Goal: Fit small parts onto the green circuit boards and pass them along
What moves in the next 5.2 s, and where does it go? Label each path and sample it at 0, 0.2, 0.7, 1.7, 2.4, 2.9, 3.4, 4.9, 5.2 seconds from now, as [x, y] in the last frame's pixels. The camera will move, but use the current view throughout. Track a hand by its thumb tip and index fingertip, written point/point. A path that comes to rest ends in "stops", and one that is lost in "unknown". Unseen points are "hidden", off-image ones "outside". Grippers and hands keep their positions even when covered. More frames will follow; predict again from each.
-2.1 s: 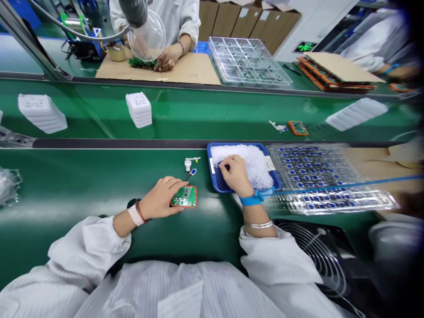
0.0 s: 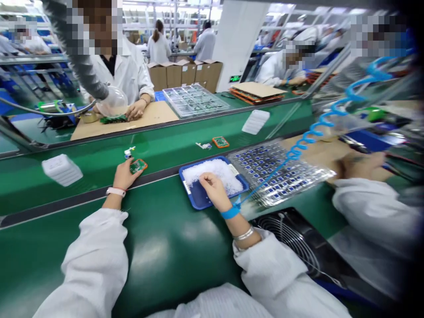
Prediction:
green circuit board in orange housing: [138, 166] [138, 168] [71, 183] stops
green circuit board in orange housing: [221, 142] [221, 142] [221, 142] [221, 142] [221, 142] [221, 142] [173, 154] [158, 225] [157, 224]
left hand: [142, 170]/[134, 159] [140, 170]/[134, 165] [142, 171]/[140, 167] [153, 175]/[155, 175] [145, 173]/[146, 171] [181, 156]/[174, 158] [167, 155]/[165, 158] [159, 212]/[162, 212] [162, 214]/[163, 214]
right hand: [199, 179]/[199, 181] [198, 179]/[199, 182] [197, 180]/[198, 183] [193, 183]/[195, 185] [194, 182]/[196, 186] [193, 182]/[194, 186] [201, 180]/[201, 184] [166, 209]/[166, 213] [166, 211]/[165, 215]

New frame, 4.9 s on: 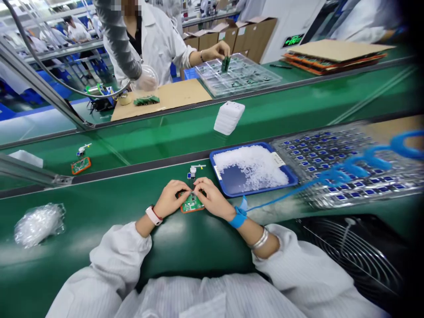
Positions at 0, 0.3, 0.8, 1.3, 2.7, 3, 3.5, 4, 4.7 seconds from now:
green circuit board in orange housing: [192, 203] [189, 202] [193, 200] [198, 200] [213, 207] [201, 204] [197, 203] [197, 206] [212, 209]
left hand: [189, 193]/[191, 193] [191, 195]/[192, 195] [191, 193]/[192, 195] [191, 194]/[192, 192] [193, 195]/[192, 196] [194, 194]/[195, 197] [193, 192]/[195, 196] [192, 192]/[191, 195] [199, 213]/[198, 192]
right hand: [196, 191]/[195, 195] [195, 193]/[194, 197] [196, 193]/[195, 198] [227, 169]/[226, 173] [196, 193]/[197, 196] [199, 193]/[198, 197] [198, 191]/[197, 195] [198, 191]/[198, 196] [199, 185]/[200, 191]

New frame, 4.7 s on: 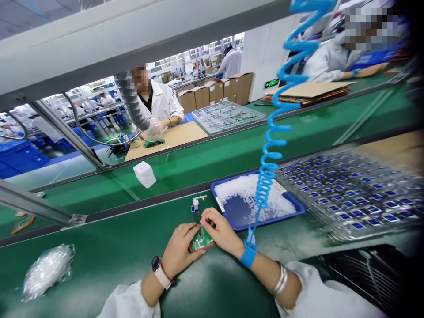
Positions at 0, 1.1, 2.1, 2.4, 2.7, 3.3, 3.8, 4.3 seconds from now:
green circuit board in orange housing: [201, 239] [173, 187] [171, 175] [162, 178] [99, 197] stops
left hand: [206, 252]/[202, 227] [167, 184]/[171, 184] [181, 180]/[179, 174] [183, 181]/[182, 177] stops
right hand: [202, 219]/[204, 225] [211, 210]/[206, 207] [207, 214]/[203, 214] [206, 215]/[203, 215] [204, 219]/[202, 219] [204, 221]/[203, 224] stops

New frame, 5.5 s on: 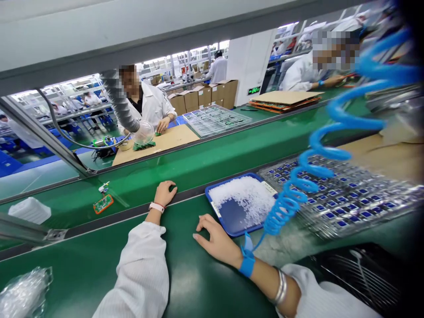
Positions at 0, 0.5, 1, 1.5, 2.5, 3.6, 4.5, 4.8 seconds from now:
left hand: [176, 187]/[176, 186] [205, 214]/[207, 214] [205, 215]/[206, 212] [203, 214]/[207, 210] [202, 215]/[202, 215] [202, 215]/[206, 204] [197, 208]/[199, 194] [199, 208]/[192, 190]
right hand: [196, 234]/[198, 232] [199, 226]/[198, 233] [196, 229]/[199, 234] [197, 232]/[198, 235] [195, 237]/[198, 239] [193, 244]/[199, 247] [195, 239]/[200, 244] [196, 240]/[201, 245]

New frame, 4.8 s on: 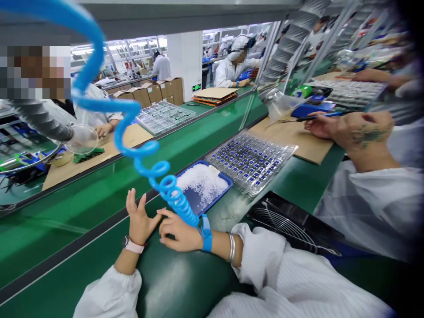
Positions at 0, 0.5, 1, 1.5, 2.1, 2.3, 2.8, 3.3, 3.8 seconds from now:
left hand: [160, 208]/[146, 193] [164, 210]/[152, 190] [163, 211]/[151, 190] [165, 210]/[151, 194] [156, 194]/[143, 196] [154, 195]/[142, 198] [152, 194]/[141, 186] [145, 190]/[138, 182] [146, 190]/[141, 182]

